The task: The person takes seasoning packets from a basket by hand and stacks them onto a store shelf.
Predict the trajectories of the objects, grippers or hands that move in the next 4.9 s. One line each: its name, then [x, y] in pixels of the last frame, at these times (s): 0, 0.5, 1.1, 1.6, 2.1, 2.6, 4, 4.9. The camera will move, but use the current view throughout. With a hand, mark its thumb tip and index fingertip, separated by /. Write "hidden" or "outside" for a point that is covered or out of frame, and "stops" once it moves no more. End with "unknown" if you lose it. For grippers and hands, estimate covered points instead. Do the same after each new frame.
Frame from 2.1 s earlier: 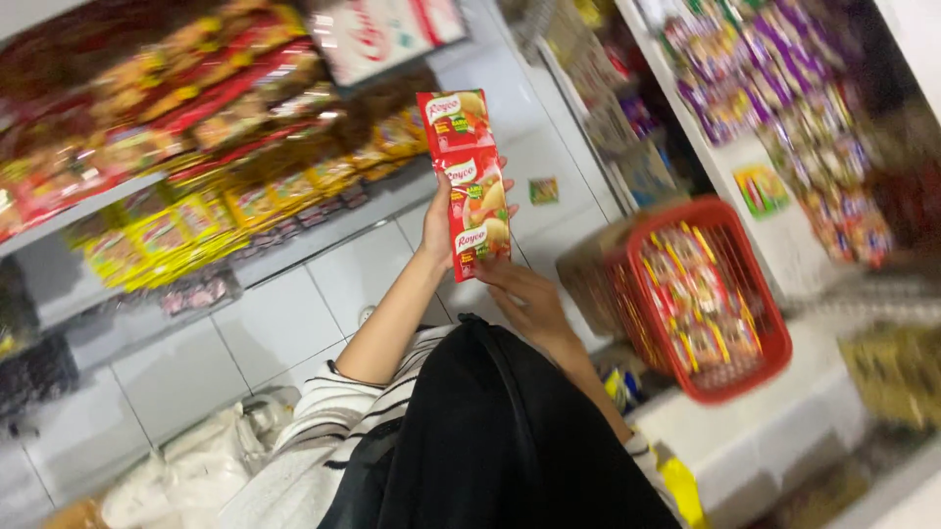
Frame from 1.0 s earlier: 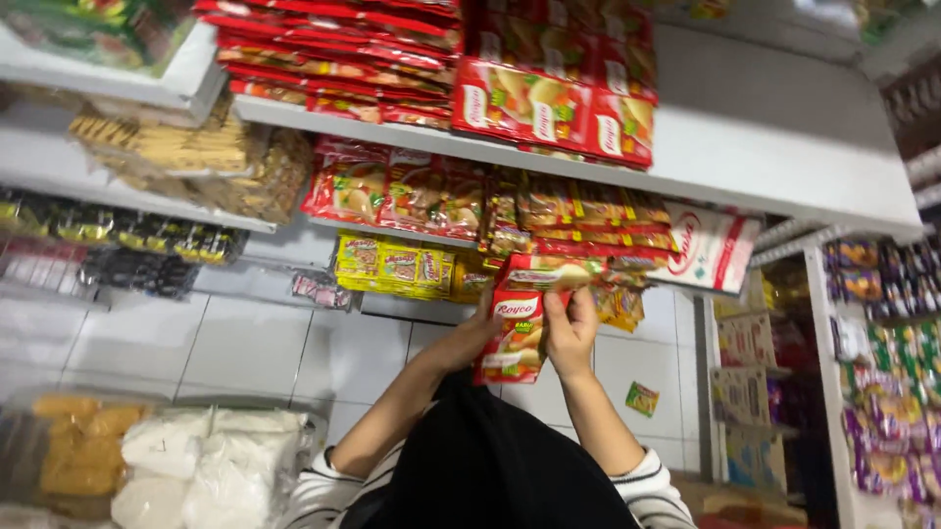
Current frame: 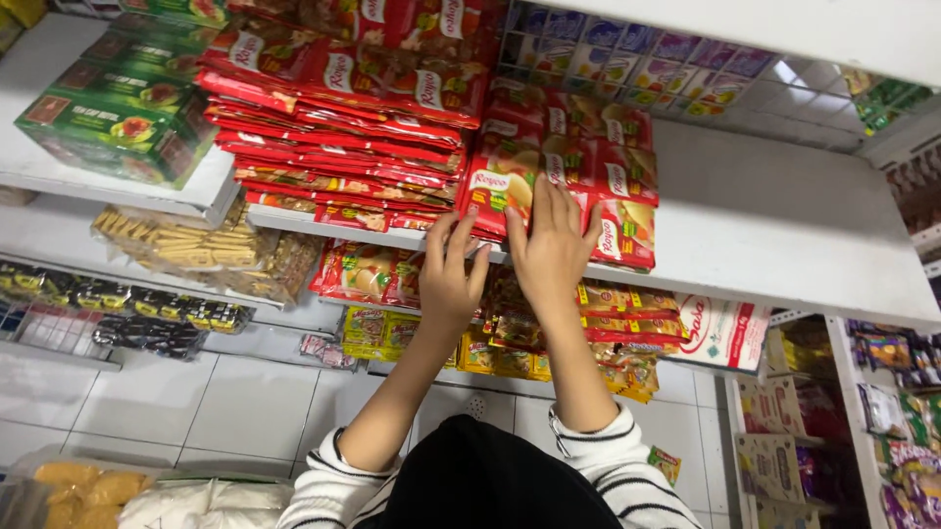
red Royco seasoning packet strip: [507, 154] [544, 119] [474, 276] stops
left hand: [485, 247]/[474, 215] [521, 221]/[514, 178] [489, 258]/[481, 220] [700, 512]/[712, 492] outside outside outside outside
right hand: [512, 210]/[546, 177] [547, 187]/[572, 162] [527, 276]/[537, 240] outside outside outside outside outside

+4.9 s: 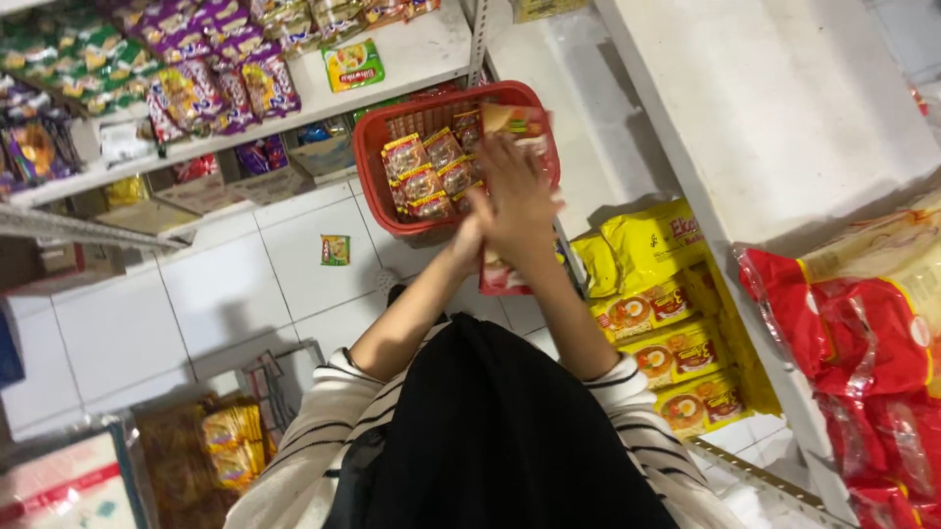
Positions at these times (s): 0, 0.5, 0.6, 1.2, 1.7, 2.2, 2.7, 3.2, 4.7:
red Royco seasoning packet strip: [515, 198] [467, 266] [454, 322] outside outside outside outside outside hidden
left hand: [490, 197]/[524, 196] [439, 260]/[474, 250] [432, 303]/[467, 296] outside/[381, 522] outside unknown
right hand: [469, 190]/[481, 142] [459, 333]/[451, 279] [450, 321]/[437, 274] [364, 477]/[343, 438] outside outside outside outside [496, 266]/[489, 254]

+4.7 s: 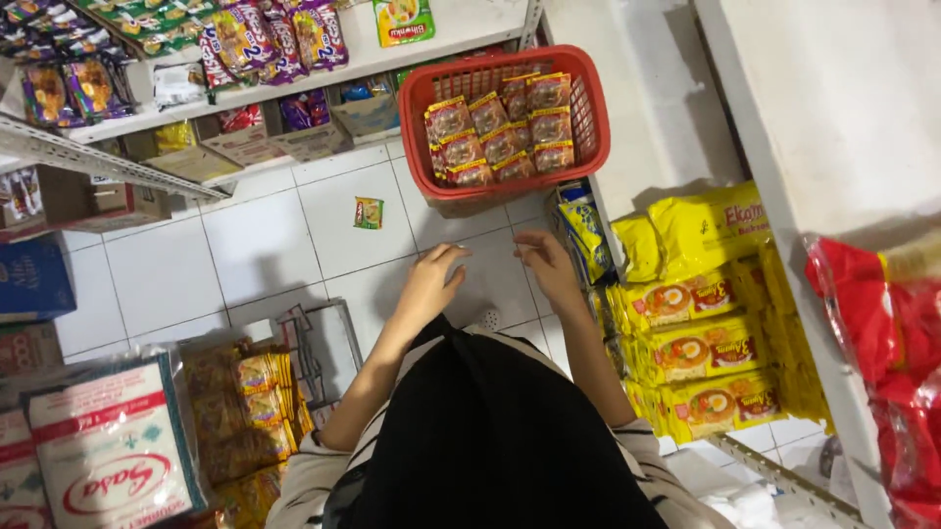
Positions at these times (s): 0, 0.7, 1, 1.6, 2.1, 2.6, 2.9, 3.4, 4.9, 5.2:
brown and yellow Sedaap seasoning packet strip: [457, 144] [457, 144] [455, 155] [448, 136] [475, 126] [582, 126] [641, 103] [558, 141] outside outside
left hand: [463, 267]/[468, 250] [450, 117]/[454, 120] [457, 118]/[453, 140] [426, 81]/[446, 101] [463, 64]/[461, 65] [586, 85]/[588, 62] [653, 84]/[636, 6] [556, 168]/[543, 130] outside outside
right hand: [525, 251]/[519, 236] [471, 130]/[476, 122] [469, 134]/[476, 138] [463, 108]/[476, 110] [494, 142]/[500, 122] [614, 78]/[646, 40] [688, 90]/[703, 81] [572, 110]/[612, 34] outside outside

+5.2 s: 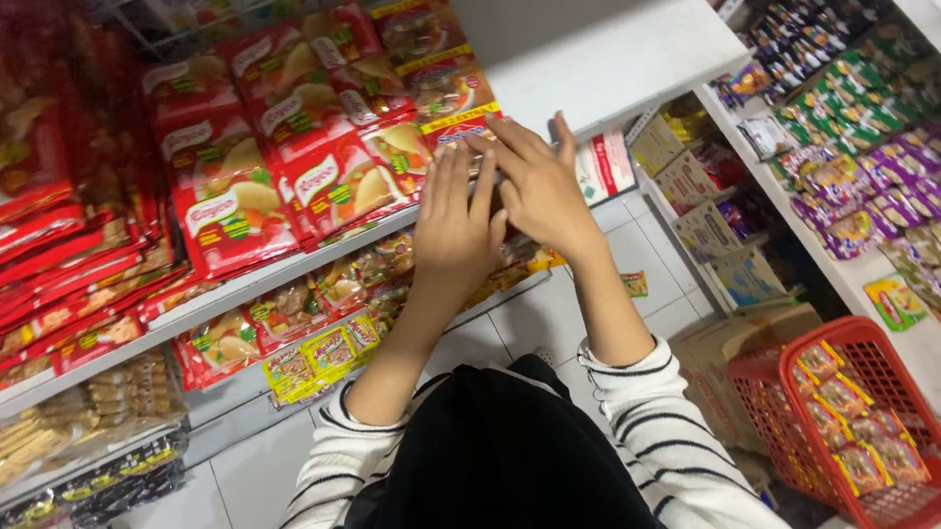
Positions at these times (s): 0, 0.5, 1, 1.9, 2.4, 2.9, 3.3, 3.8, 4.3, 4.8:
brown and yellow Sedaap seasoning packet strip: [444, 85] [506, 73] stops
brown and yellow Sedaap seasoning packet strip: hidden hidden [767, 328] [767, 328] [764, 323] [788, 333] [904, 345] [900, 349] [837, 249] [739, 233]
left hand: [502, 214]/[489, 153] [554, 225]/[547, 171] [691, 327]/[706, 311] [849, 322]/[847, 320] [848, 300]/[871, 270] [890, 310]/[897, 300] outside outside [845, 250]/[871, 257] [739, 224]/[762, 222]
right hand: [505, 177]/[478, 138] [549, 230]/[557, 182] [728, 370]/[746, 350] [830, 327]/[841, 323] [807, 322]/[815, 325] [844, 325]/[881, 339] outside outside [829, 317]/[886, 278] [736, 312]/[767, 299]

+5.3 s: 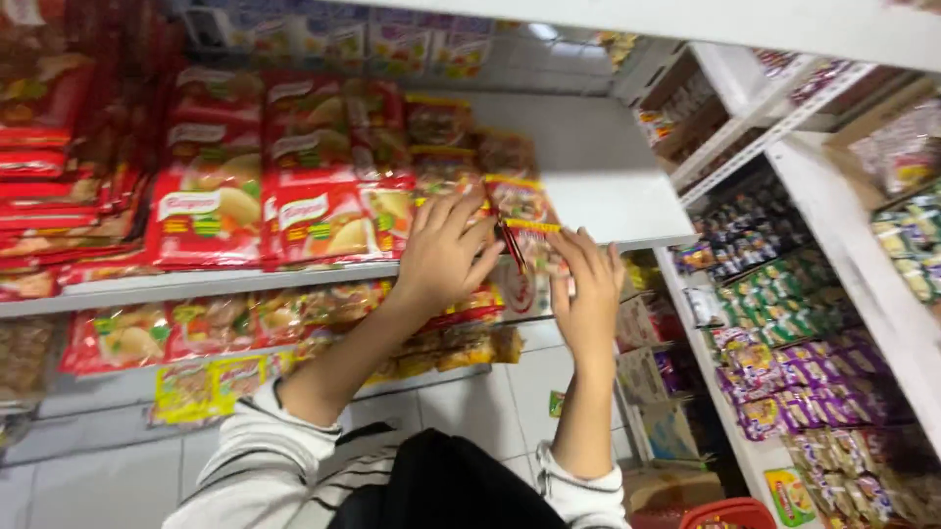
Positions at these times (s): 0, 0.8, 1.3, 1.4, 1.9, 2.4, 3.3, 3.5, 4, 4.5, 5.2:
brown and yellow Sedaap seasoning packet strip: [520, 220] [480, 153] [422, 233] stops
brown and yellow Sedaap seasoning packet strip: [729, 477] [729, 477] [729, 477] [729, 477] [729, 477] [729, 477] [717, 432] [719, 432] [742, 420] [810, 481] [776, 525]
left hand: [500, 255]/[488, 225] [449, 251]/[461, 229] [456, 329]/[464, 311] [491, 349]/[501, 329] [617, 431]/[634, 415] [738, 461]/[740, 457] [757, 408]/[750, 394] [763, 410]/[758, 399] [793, 393]/[782, 397] [838, 447]/[832, 458] outside/[830, 504]
right hand: [559, 276]/[557, 246] [497, 216]/[491, 192] [486, 378]/[488, 348] [506, 411]/[504, 389] [647, 479]/[654, 470] [723, 475]/[740, 478] [725, 454]/[720, 451] [720, 446]/[716, 447] [777, 438]/[795, 452] [906, 494]/[928, 501] outside/[811, 519]

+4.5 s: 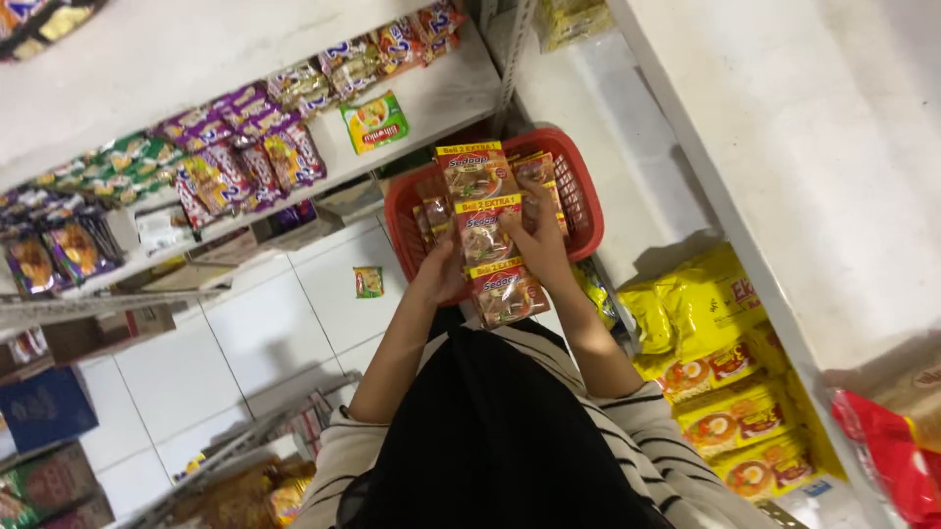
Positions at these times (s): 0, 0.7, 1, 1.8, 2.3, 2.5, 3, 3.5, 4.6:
brown and yellow Sedaap seasoning packet strip: [491, 232] [509, 281] [501, 299] [522, 310] [451, 335] [442, 327] [326, 459] outside outside
left hand: [451, 236]/[468, 212] [542, 340]/[503, 304] [567, 379]/[495, 346] [542, 400]/[567, 352] [457, 408]/[472, 362] [464, 430]/[483, 387] outside outside outside
right hand: [504, 216]/[516, 182] [549, 308]/[518, 300] [546, 326]/[516, 322] [557, 283]/[575, 238] [574, 497]/[522, 465] [517, 419]/[478, 383] outside outside outside

